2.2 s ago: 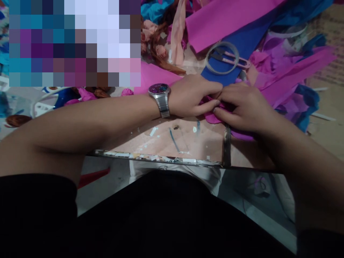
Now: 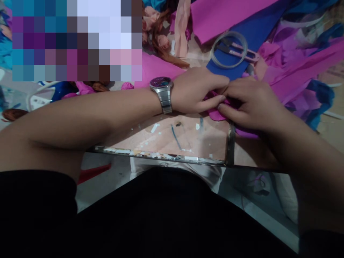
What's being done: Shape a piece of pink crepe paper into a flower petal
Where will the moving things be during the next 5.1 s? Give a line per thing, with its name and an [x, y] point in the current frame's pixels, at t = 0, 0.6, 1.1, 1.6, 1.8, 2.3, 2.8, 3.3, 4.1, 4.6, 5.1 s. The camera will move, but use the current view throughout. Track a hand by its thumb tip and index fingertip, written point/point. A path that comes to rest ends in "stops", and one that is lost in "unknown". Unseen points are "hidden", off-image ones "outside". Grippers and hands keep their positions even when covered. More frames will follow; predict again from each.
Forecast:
pink crepe paper strip: [217, 115] [217, 115] [217, 115] [217, 115] [216, 115] [219, 112] [222, 107] [223, 105] [224, 99] [227, 91] [228, 94]
left hand: [222, 98]/[216, 100] [222, 98]/[217, 101] [224, 98]/[216, 100] [223, 98]/[216, 101] [222, 98]/[216, 100] [226, 92]/[220, 98] [222, 88]/[221, 93] [223, 86]/[219, 94] [226, 83]/[216, 91] [222, 78]/[215, 85] [225, 83]/[217, 89]
right hand: [215, 107]/[216, 106] [216, 106]/[217, 106] [216, 105]/[215, 107] [216, 107]/[217, 107] [216, 105]/[220, 107] [219, 100]/[223, 104] [225, 93]/[219, 97] [225, 90]/[220, 90] [225, 86]/[224, 88] [235, 86]/[231, 80] [235, 86]/[229, 83]

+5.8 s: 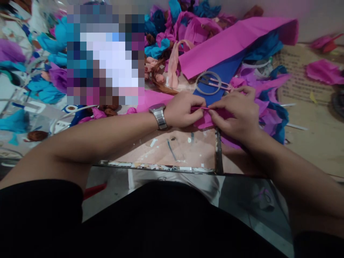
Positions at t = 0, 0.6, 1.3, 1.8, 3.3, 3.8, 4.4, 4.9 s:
pink crepe paper strip: [206, 119] [206, 118] [206, 119] [207, 122] [207, 116] [207, 111] [208, 121] [207, 121]
left hand: [203, 111]/[198, 116] [206, 107]/[199, 113] [207, 109]/[202, 113] [209, 112]/[205, 114] [201, 108]/[204, 110] [197, 101]/[202, 101] [203, 111]/[203, 113] [210, 107]/[202, 115]
right hand: [208, 110]/[206, 109] [209, 110]/[207, 109] [209, 109]/[208, 109] [210, 111]/[210, 110] [209, 110]/[209, 110] [213, 105]/[212, 108] [210, 110]/[206, 112] [210, 111]/[208, 112]

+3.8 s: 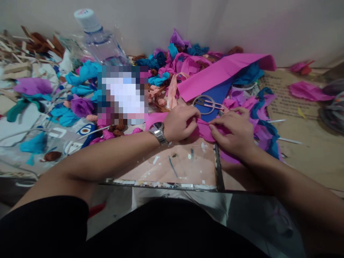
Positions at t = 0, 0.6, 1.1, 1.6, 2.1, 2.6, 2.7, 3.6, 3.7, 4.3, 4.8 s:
pink crepe paper strip: [204, 130] [205, 138] [204, 139] [205, 137] [204, 138] [204, 138] [204, 138] [206, 137] [206, 137] [206, 135] [206, 132]
left hand: [194, 121]/[199, 120] [200, 130]/[201, 131] [205, 127]/[199, 133] [204, 127]/[201, 130] [205, 126]/[197, 133] [204, 128]/[199, 133] [204, 128]/[199, 133] [207, 128]/[204, 129] [208, 128]/[204, 129] [207, 127]/[205, 127] [199, 125]/[203, 124]

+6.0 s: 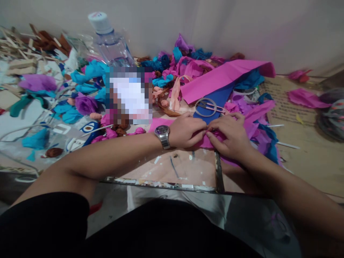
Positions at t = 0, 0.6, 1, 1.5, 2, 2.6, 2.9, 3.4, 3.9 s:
pink crepe paper strip: [206, 141] [206, 141] [207, 138] [207, 137] [207, 136] [206, 134] [205, 134] [206, 139] [206, 138]
left hand: [204, 132]/[202, 134] [205, 132]/[203, 133] [205, 131]/[201, 133] [203, 130]/[201, 131] [201, 128]/[202, 129] [197, 126]/[201, 125] [196, 126]/[199, 125] [205, 132]/[201, 134] [201, 133]/[201, 134]

